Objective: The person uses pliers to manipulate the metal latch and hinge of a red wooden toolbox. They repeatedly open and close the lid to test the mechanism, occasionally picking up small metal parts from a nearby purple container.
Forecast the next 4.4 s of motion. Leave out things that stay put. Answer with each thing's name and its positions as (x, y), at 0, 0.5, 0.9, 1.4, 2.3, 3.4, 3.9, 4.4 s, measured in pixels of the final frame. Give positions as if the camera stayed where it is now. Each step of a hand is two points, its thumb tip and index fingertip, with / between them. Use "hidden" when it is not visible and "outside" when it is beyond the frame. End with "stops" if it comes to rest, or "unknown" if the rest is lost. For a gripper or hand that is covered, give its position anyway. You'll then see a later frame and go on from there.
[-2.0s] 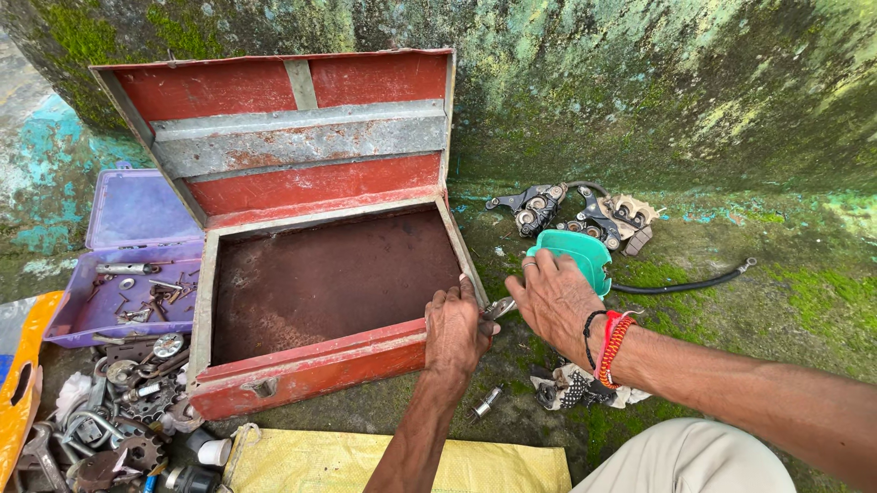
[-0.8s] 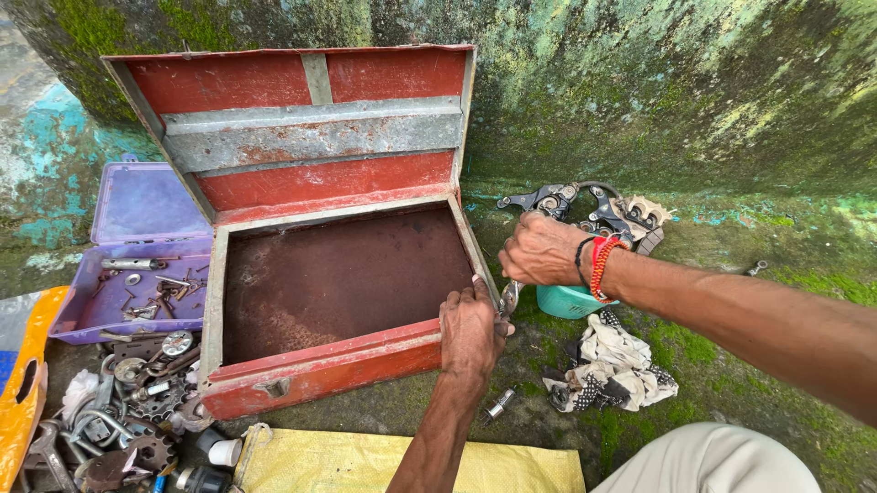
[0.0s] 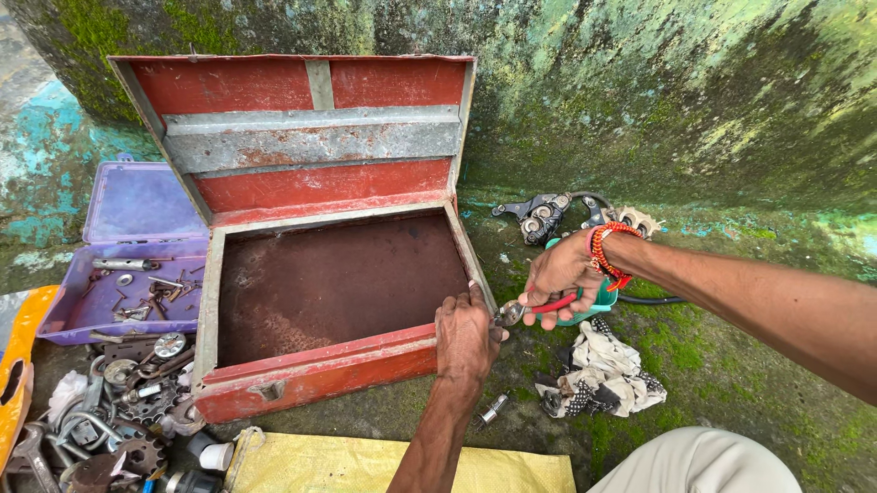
red-handled pliers: (530, 310) (508, 309) (511, 308) (589, 339) (541, 331) (536, 341) stops
right hand: (526, 303)/(535, 319) (501, 303)/(536, 310) (513, 302)/(537, 287) (586, 324)/(570, 358) (539, 329)/(542, 358) (540, 343)/(534, 370) (536, 348)/(539, 380) (532, 339)/(537, 369)

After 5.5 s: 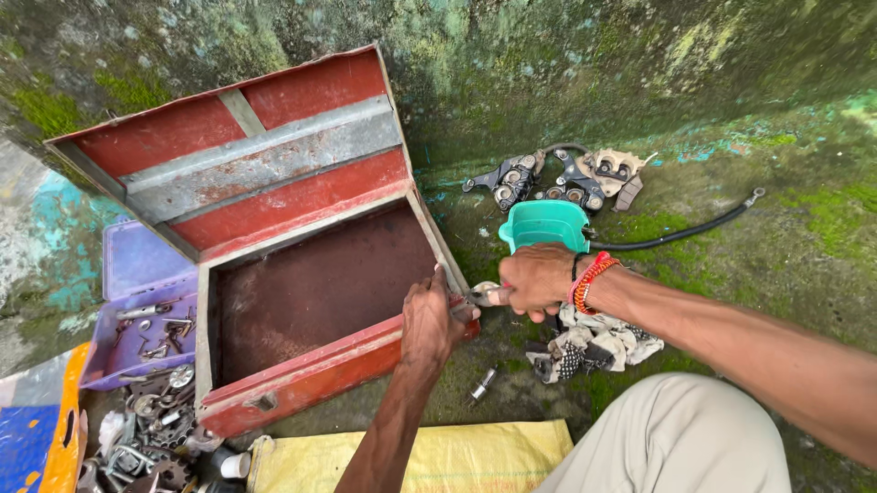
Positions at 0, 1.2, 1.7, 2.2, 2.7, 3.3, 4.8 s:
left hand: (477, 315)/(435, 266) (463, 315)/(446, 283) (463, 315)/(446, 284) (462, 317)/(448, 286) (466, 317)/(448, 287) (464, 316)/(450, 288) (457, 310)/(451, 295)
right hand: (504, 294)/(539, 299) (512, 299)/(524, 315) (514, 299)/(521, 313) (502, 291)/(509, 317) (494, 280)/(518, 305) (482, 280)/(528, 294) (503, 285)/(516, 291)

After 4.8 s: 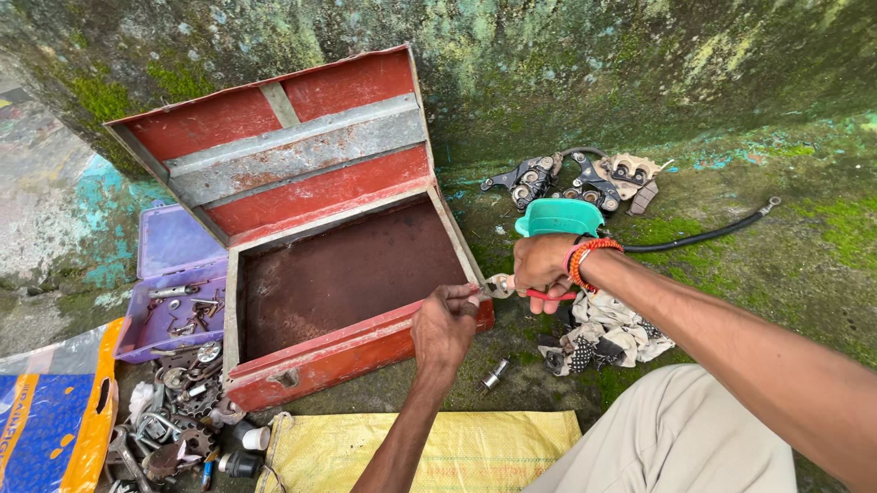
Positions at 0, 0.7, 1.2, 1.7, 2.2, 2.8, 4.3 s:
red-handled pliers: (518, 286) (503, 276) (487, 281) (510, 286) (521, 280) (526, 290) (521, 289)
left hand: (471, 307)/(466, 293) (467, 308)/(462, 290) (459, 311)/(462, 303) (481, 305)/(472, 296) (482, 294)/(462, 292) (487, 292)/(465, 294) (463, 303)/(462, 291)
right hand: (517, 285)/(528, 291) (512, 280)/(531, 277) (506, 284)/(516, 272) (521, 288)/(535, 284) (522, 283)/(540, 280) (528, 297)/(538, 289) (536, 295)/(529, 284)

